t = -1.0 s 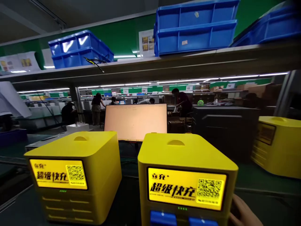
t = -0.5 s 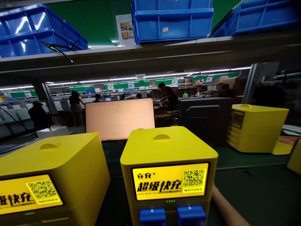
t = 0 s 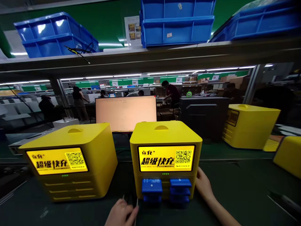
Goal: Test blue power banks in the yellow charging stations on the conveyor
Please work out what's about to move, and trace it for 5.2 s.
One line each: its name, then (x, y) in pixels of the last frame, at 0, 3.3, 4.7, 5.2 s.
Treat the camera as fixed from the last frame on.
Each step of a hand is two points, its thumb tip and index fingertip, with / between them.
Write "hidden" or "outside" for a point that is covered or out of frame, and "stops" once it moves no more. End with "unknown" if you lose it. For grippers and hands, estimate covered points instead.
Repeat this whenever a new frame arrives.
blue power bank: (181, 183) (67, 214) (76, 189) (76, 189)
blue power bank: (152, 200) (152, 200) (157, 210) outside
blue power bank: (180, 199) (180, 199) (180, 199) (135, 217)
left hand: (138, 200)/(133, 218) (37, 225)/(59, 223) (155, 206)/(160, 207) outside
right hand: (190, 172)/(190, 167) outside unknown

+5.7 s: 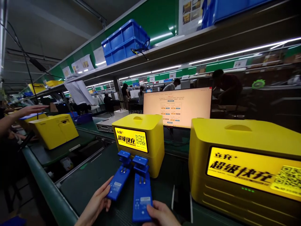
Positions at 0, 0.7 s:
blue power bank: (118, 182) (127, 167)
left hand: (113, 184)/(112, 177) (123, 170)/(122, 167)
right hand: (139, 199)/(141, 203) (137, 194)/(138, 196)

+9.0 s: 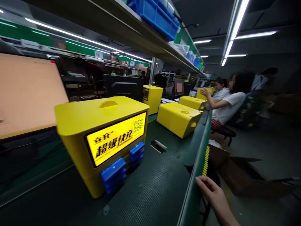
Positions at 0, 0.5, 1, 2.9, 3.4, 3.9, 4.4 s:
yellow charging station: (103, 143) (103, 143) (103, 143) (103, 143) (103, 143) (103, 143) (59, 180)
right hand: (195, 179)/(195, 182) (201, 176)/(203, 180) unknown

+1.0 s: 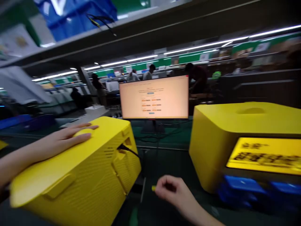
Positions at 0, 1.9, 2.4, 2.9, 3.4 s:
yellow charging station: (249, 154) (249, 154) (249, 154) (249, 154) (212, 149)
yellow charging station: (82, 173) hidden (104, 149) stops
right hand: (155, 188)/(158, 192) (167, 212)/(153, 185) unknown

